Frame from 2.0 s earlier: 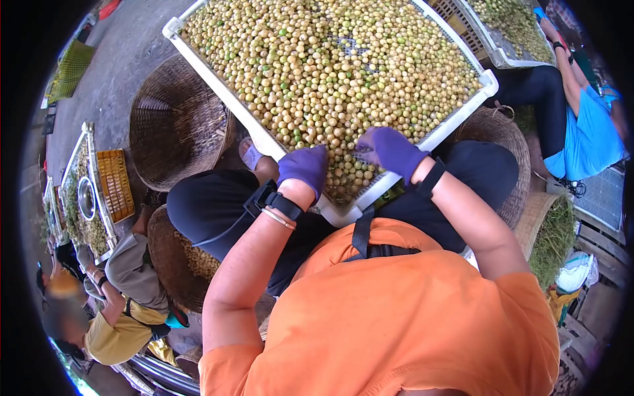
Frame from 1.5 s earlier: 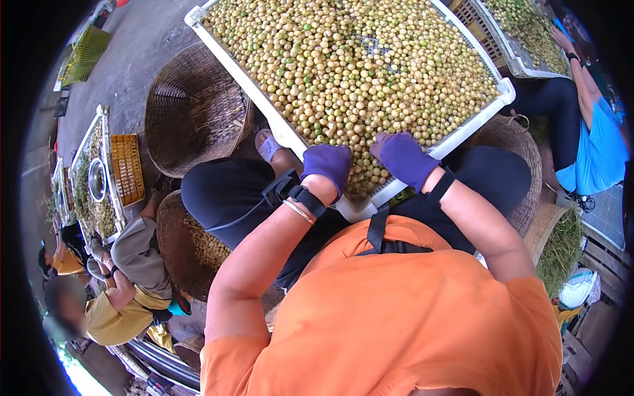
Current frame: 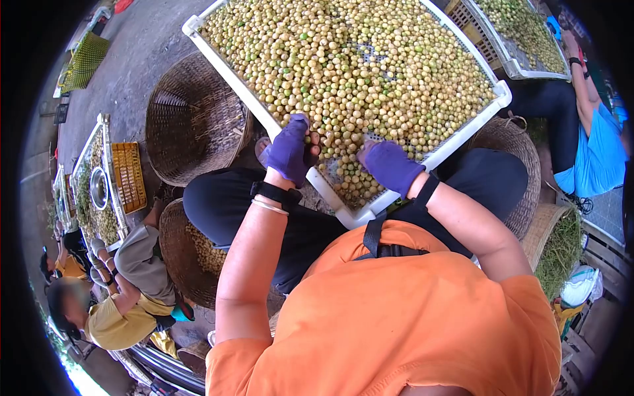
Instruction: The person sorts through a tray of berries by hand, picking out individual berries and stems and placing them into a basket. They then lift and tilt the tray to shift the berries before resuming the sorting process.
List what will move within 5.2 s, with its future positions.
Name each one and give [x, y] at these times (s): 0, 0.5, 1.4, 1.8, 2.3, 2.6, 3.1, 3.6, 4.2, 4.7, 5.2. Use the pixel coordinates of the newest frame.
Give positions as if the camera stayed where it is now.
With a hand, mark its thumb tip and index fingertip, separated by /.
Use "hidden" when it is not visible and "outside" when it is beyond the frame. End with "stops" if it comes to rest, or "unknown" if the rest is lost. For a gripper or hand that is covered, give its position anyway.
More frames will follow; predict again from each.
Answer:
left hand: [303, 115]/[308, 127] [313, 141]/[307, 139] [325, 165]/[322, 166] [339, 176]/[337, 173] [314, 118]/[318, 124] [336, 131]/[332, 135] [320, 125]/[317, 125] [362, 137]/[362, 147] [361, 159]/[361, 162] [354, 166]/[350, 163] [347, 139]/[341, 136]
right hand: [369, 161]/[368, 160] [353, 125]/[349, 130] [358, 174]/[360, 172] [376, 134]/[374, 138] [365, 159]/[365, 157] [370, 140]/[367, 140] [370, 110]/[366, 119] [364, 129]/[364, 144] [364, 148]/[352, 147] [392, 141]/[393, 143] [390, 122]/[390, 123]

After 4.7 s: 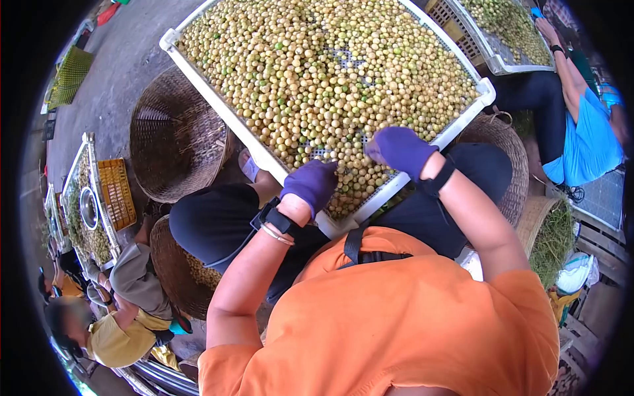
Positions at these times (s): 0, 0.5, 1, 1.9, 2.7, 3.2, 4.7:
left hand: [334, 176]/[330, 173] [326, 149]/[320, 147] [323, 139]/[322, 137] [305, 140]/[304, 140] [293, 133]/[292, 131] [308, 139]/[305, 137] [300, 155]/[301, 156]
right hand: [371, 149]/[372, 150] [368, 129]/[369, 130] [383, 111]/[381, 120] [367, 147]/[374, 143] [355, 138]/[354, 137] [358, 136]/[359, 137] [367, 124]/[370, 120]

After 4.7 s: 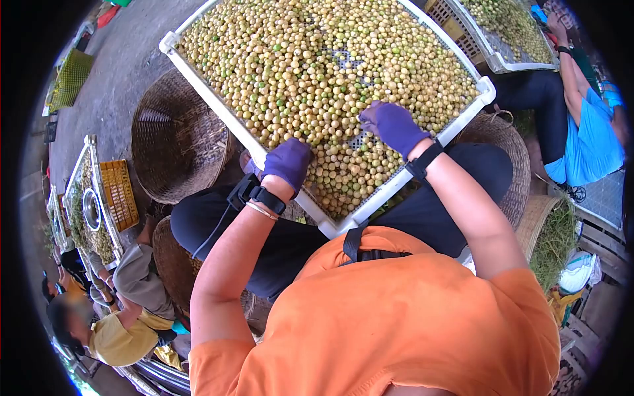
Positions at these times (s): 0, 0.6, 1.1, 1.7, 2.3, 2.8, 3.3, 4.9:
handful of dark and green reject berries: hidden hidden [319, 121] [331, 111] [341, 102] [353, 110] [488, 133] hidden
handful of green and yellowish berries: hidden hidden hidden hidden [389, 106] [390, 98] [521, 147] [526, 205]
left hand: [298, 156]/[299, 157] [338, 122]/[330, 123] [323, 100]/[328, 108] [332, 141]/[328, 139] [340, 102]/[334, 104] [350, 88]/[361, 98] [487, 108]/[493, 116] [509, 139]/[523, 154]
right hand: [364, 124]/[368, 120] [362, 125]/[368, 120] [363, 123]/[362, 121] [365, 120]/[370, 114] [386, 91]/[377, 94] [391, 83]/[380, 89] [524, 142]/[518, 132] [535, 198]/[531, 192]

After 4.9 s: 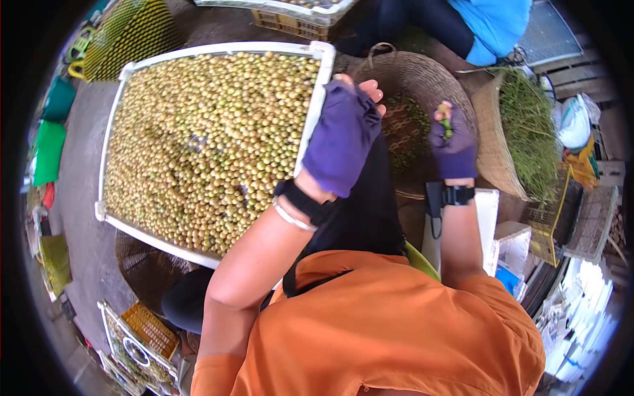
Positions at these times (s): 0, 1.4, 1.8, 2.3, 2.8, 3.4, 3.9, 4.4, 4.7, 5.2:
left hand: [332, 92]/[366, 87] [202, 204]/[205, 205] [225, 193]/[228, 191] [220, 195]/[214, 194] [203, 195]/[205, 194] [204, 173]/[207, 170] [197, 185]/[199, 187] [186, 191]/[193, 193] [203, 191]/[204, 190] [222, 197]/[221, 194]
right hand: [451, 106]/[441, 104] [256, 166]/[260, 161] [258, 167]/[255, 158] [254, 169]/[258, 160] [234, 150]/[242, 144] [222, 162]/[221, 161] [222, 171]/[222, 169] [220, 175]/[220, 174] [211, 170]/[215, 167] [217, 162]/[218, 156]

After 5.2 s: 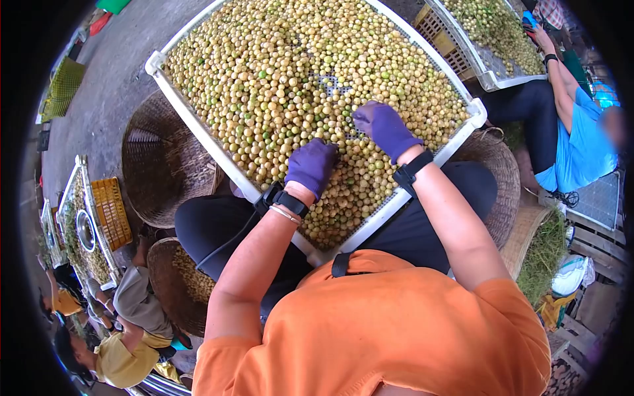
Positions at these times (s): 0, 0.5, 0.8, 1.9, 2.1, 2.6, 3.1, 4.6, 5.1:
left hand: [333, 155]/[330, 151] [324, 151]/[323, 153] [310, 134]/[313, 136] [315, 125]/[313, 125] [313, 129]/[311, 130] [320, 132]/[315, 131] [318, 125]/[315, 124] [307, 121]/[310, 120] [320, 118]/[325, 113]
right hand: [356, 123]/[357, 118] [349, 119]/[350, 118] [366, 108]/[363, 109] [344, 116]/[344, 115] [346, 108]/[345, 108] [343, 115]/[347, 109] [379, 89]/[375, 96] [359, 141]/[363, 138] [358, 139]/[361, 135]

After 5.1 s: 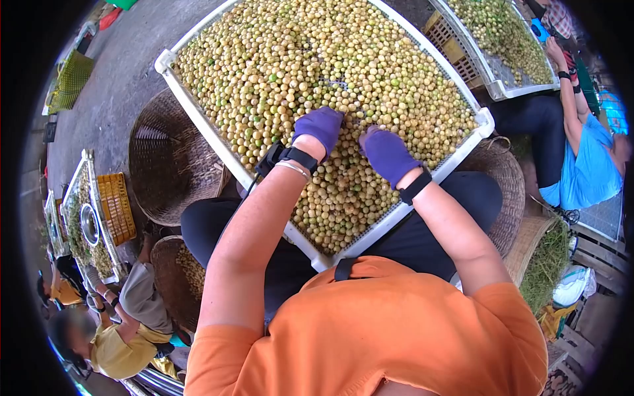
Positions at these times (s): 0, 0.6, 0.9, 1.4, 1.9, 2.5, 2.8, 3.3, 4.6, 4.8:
left hand: [330, 124]/[334, 118] [291, 115]/[302, 116] [309, 148]/[304, 149] [324, 156]/[324, 155] [297, 143]/[303, 149] [310, 159]/[309, 159] [313, 167]/[313, 166] [315, 168]/[315, 167] [329, 170]/[324, 167] [327, 163]/[323, 167]
right hand: [367, 145]/[370, 142] [343, 145]/[343, 145] [341, 147]/[343, 143] [354, 137]/[352, 136] [352, 157]/[351, 156] [349, 121]/[339, 122] [322, 141]/[323, 138] [327, 132]/[328, 129] [334, 128]/[335, 122] [336, 134]/[334, 131]

